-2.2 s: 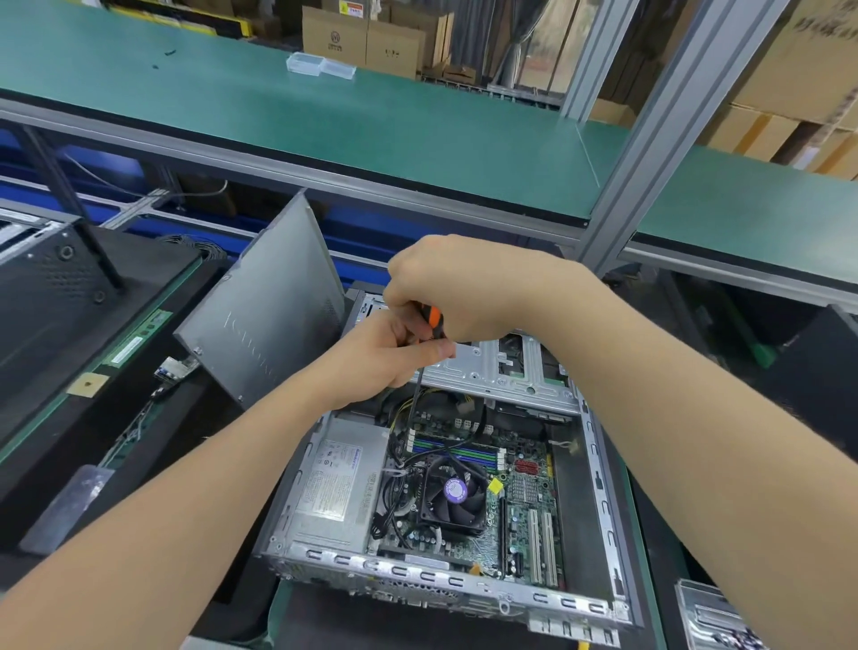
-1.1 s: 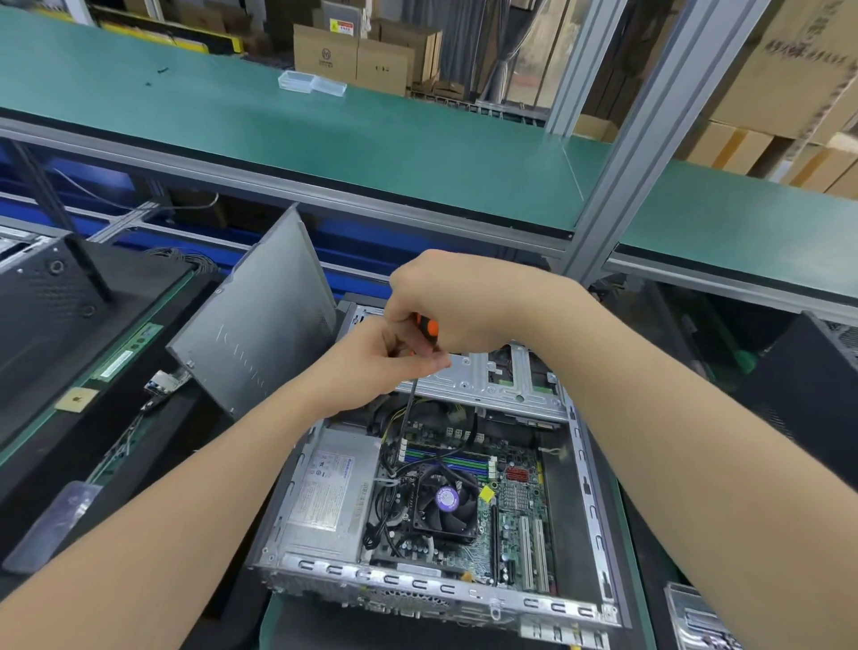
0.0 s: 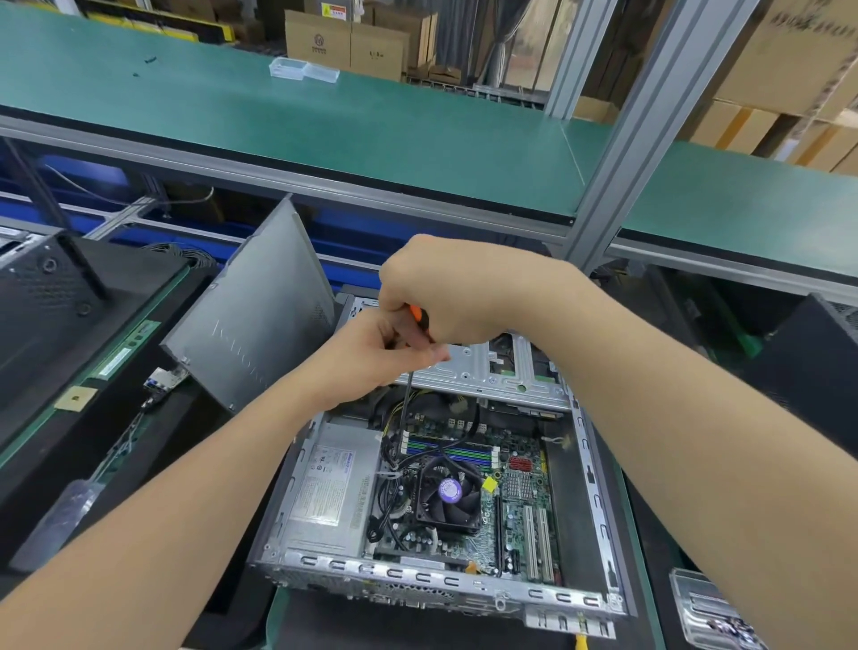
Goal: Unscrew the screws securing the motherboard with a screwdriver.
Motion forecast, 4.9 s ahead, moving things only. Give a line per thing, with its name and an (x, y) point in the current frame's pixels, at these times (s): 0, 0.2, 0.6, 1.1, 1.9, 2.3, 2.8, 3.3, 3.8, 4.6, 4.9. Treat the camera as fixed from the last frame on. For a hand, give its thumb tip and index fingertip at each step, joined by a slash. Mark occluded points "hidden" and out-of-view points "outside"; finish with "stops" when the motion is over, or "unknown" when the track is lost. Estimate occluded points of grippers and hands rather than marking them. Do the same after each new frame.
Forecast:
orange and black screwdriver: (416, 330) (417, 334) (412, 378) (416, 327) (414, 335) (413, 327) (426, 315) (420, 326) (420, 328) (411, 326) (410, 328)
left hand: (445, 348)/(425, 363) (444, 355)/(413, 367) (446, 353)/(420, 369) (444, 342)/(411, 357) (445, 341)/(448, 342) (432, 351)/(419, 361) (416, 369)/(424, 373) (409, 370)/(422, 378) stops
right hand: (433, 317)/(424, 335) (432, 327)/(418, 340) (363, 274)/(431, 285) (426, 325)/(413, 323) (389, 296)/(421, 291) (414, 327)/(400, 306) (402, 314)/(413, 319) (397, 324)/(412, 331) (397, 328)/(410, 333) (391, 333)/(401, 337) (390, 336)/(402, 341)

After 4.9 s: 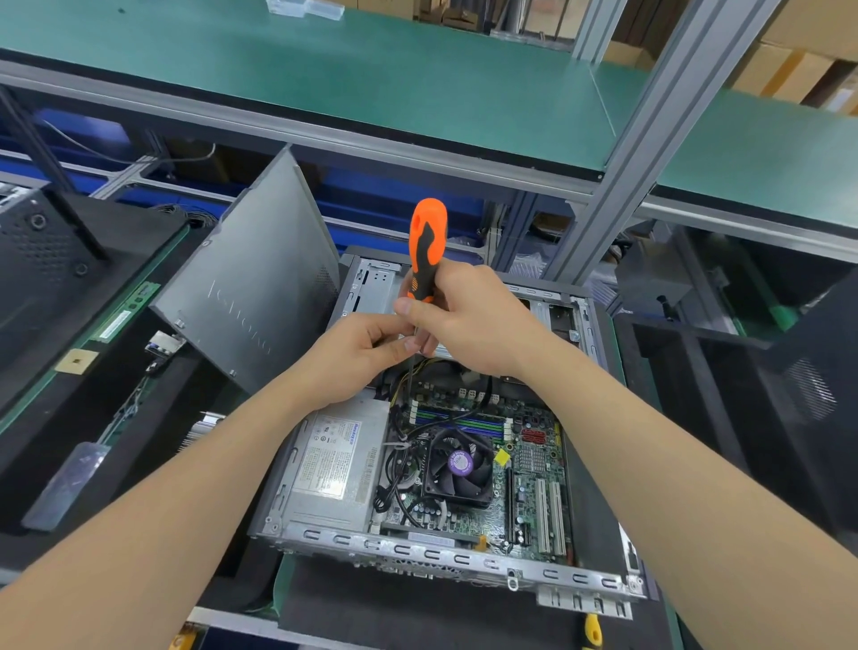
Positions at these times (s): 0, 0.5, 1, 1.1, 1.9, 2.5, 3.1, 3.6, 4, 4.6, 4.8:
orange and black screwdriver: (421, 292) (422, 291) (421, 293) (420, 293) (417, 295) (418, 296) (421, 295) (415, 306) (424, 304) (429, 312) (432, 317)
left hand: (418, 336)/(431, 347) (416, 333)/(428, 346) (417, 336)/(430, 348) (417, 337)/(431, 350) (416, 338)/(428, 353) (417, 340)/(421, 361) (421, 349)/(428, 354) (425, 356)/(405, 360) (425, 349)/(422, 346) (425, 328)/(438, 345) (429, 326)/(451, 323)
right hand: (399, 300)/(412, 305) (399, 300)/(411, 305) (398, 300)/(410, 305) (398, 301)/(410, 306) (395, 304)/(409, 312) (396, 305)/(410, 310) (392, 301)/(410, 296) (411, 295)/(407, 255) (420, 269)/(426, 271) (388, 253)/(434, 252) (398, 244)/(445, 240)

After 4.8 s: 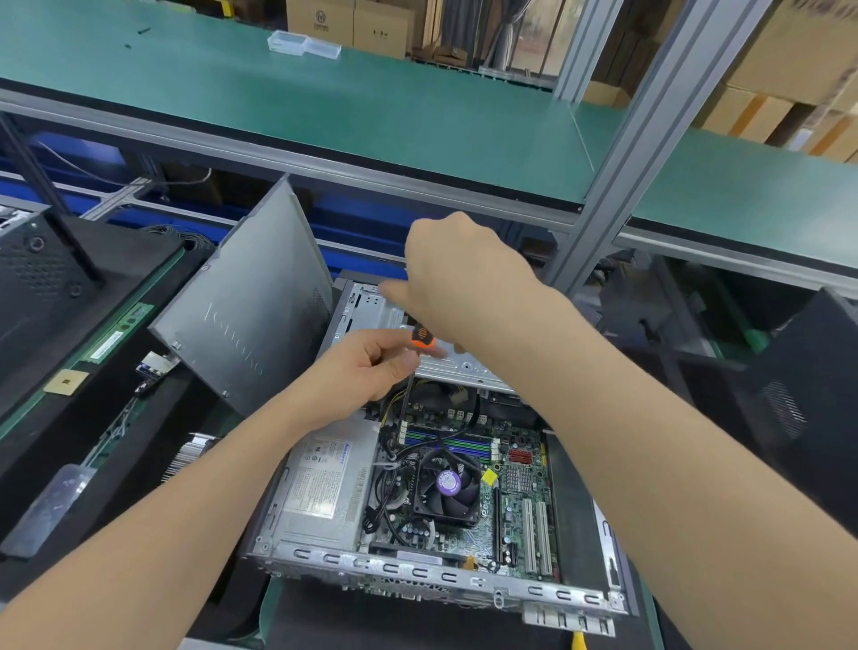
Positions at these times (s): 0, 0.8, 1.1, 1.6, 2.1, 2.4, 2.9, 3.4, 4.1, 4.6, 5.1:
orange and black screwdriver: (421, 340) (426, 333) (416, 332) (422, 331) (411, 310) (417, 303) (430, 290) (421, 308) stops
left hand: (418, 349)/(439, 346) (427, 336)/(445, 326) (429, 339)/(443, 330) (428, 340)/(439, 342) (412, 338)/(424, 352) (416, 342)/(427, 339) (412, 337)/(412, 335) (403, 361)/(414, 369) stops
right hand: (389, 272)/(433, 270) (372, 264)/(442, 270) (415, 312)/(414, 309) (380, 301)/(404, 279) (392, 319)/(409, 318) (399, 308)/(421, 327) (410, 286)/(430, 305) (403, 309)/(416, 324) stops

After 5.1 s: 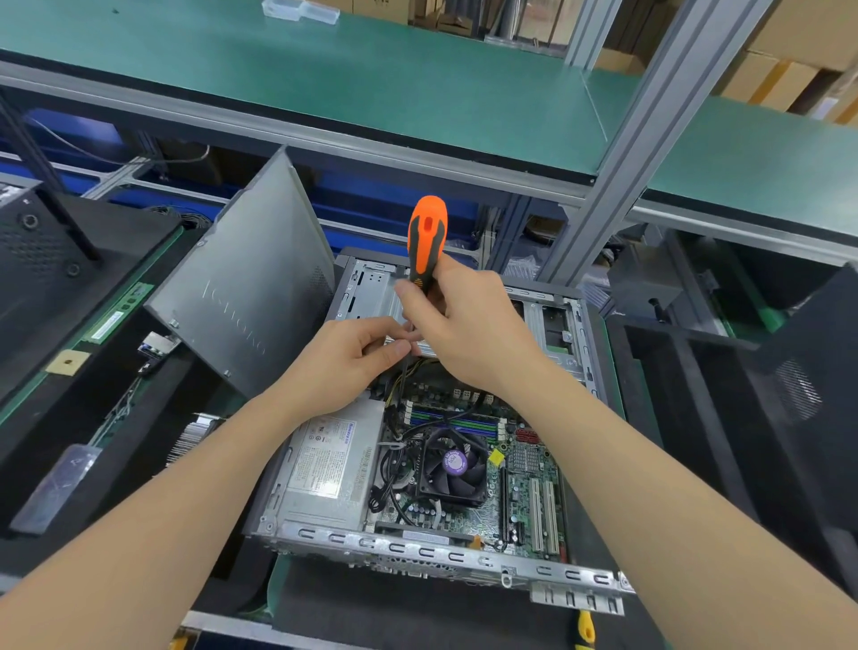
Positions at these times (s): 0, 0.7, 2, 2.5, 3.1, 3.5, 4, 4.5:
orange and black screwdriver: (420, 283) (467, 245) (535, 248) (442, 302) (442, 282) (430, 336) (407, 347) (406, 350)
left hand: (404, 337)/(417, 343) (401, 354)/(416, 364) (392, 336)/(398, 334) (431, 374)/(425, 382) (423, 375)/(421, 385) (424, 419)/(409, 416) (402, 429)/(389, 415) (399, 434)/(387, 418)
right hand: (401, 281)/(417, 299) (448, 233)/(464, 258) (521, 235)/(516, 261) (427, 291)/(429, 311) (422, 279)/(421, 297) (413, 335)/(410, 346) (394, 347)/(391, 354) (390, 353)/(390, 361)

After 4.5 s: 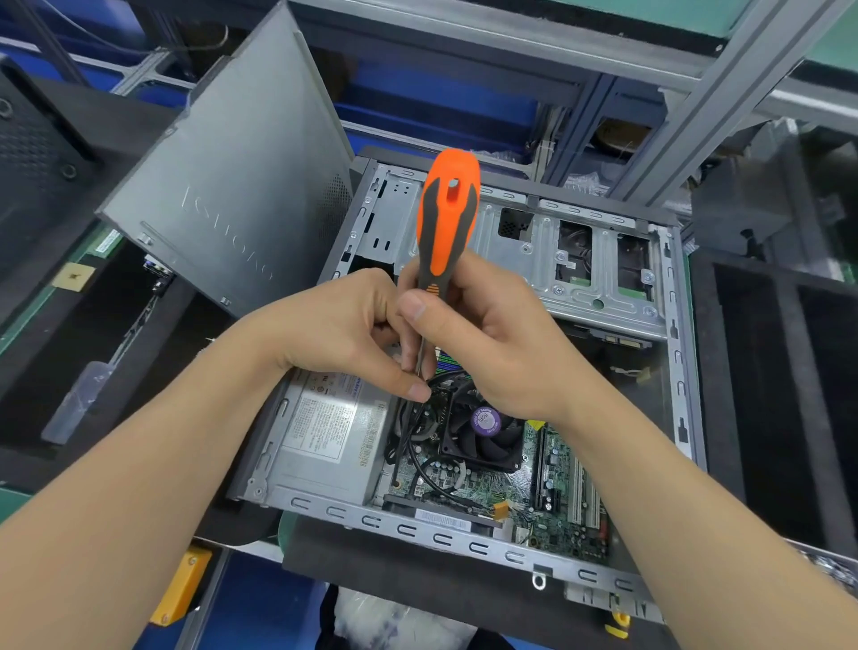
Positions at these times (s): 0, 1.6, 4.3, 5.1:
orange and black screwdriver: (432, 288) (418, 381) hidden (442, 338)
left hand: (420, 392)/(406, 370) (427, 455)/(431, 405) unknown
right hand: (408, 293)/(409, 302) (417, 413)/(402, 376) unknown

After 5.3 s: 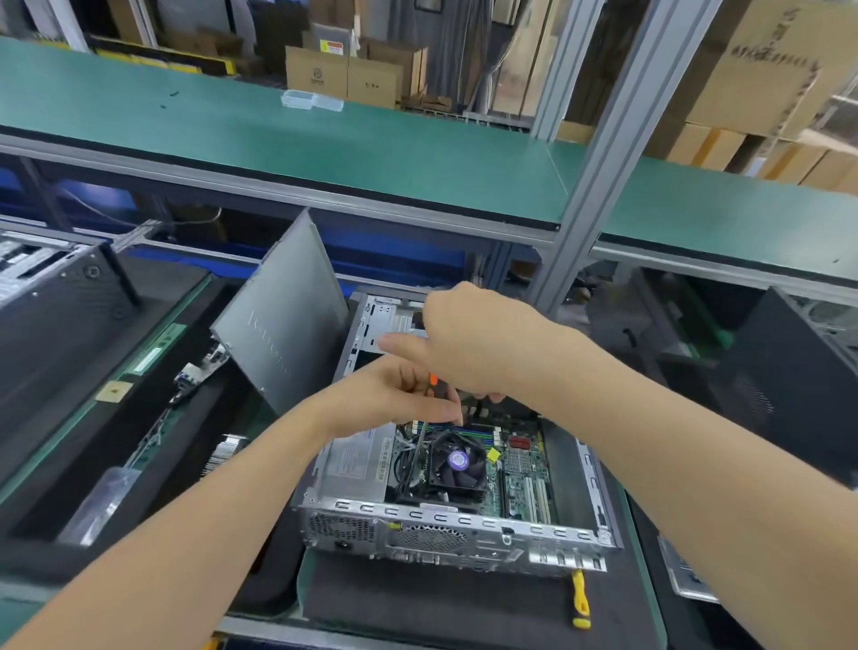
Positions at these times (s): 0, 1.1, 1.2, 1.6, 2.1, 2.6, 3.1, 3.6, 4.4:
orange and black screwdriver: (430, 390) (429, 390) (428, 371) (433, 381) (430, 391) (437, 377) (437, 377) (429, 366) (420, 383)
left hand: (457, 409)/(463, 416) (446, 414)/(442, 413) (446, 412)/(454, 407) (447, 417)/(446, 409) (457, 406)/(448, 411) (437, 407)/(424, 408) (446, 400)/(427, 402) (434, 402)/(416, 397) (443, 409)/(437, 404)
right hand: (383, 330)/(449, 340) (398, 351)/(448, 354) (407, 365)/(441, 366) (450, 376)/(445, 396) (370, 327)/(445, 340) (435, 365)/(423, 364) (385, 326)/(438, 326) (424, 377)/(419, 364) (382, 348)/(435, 343)

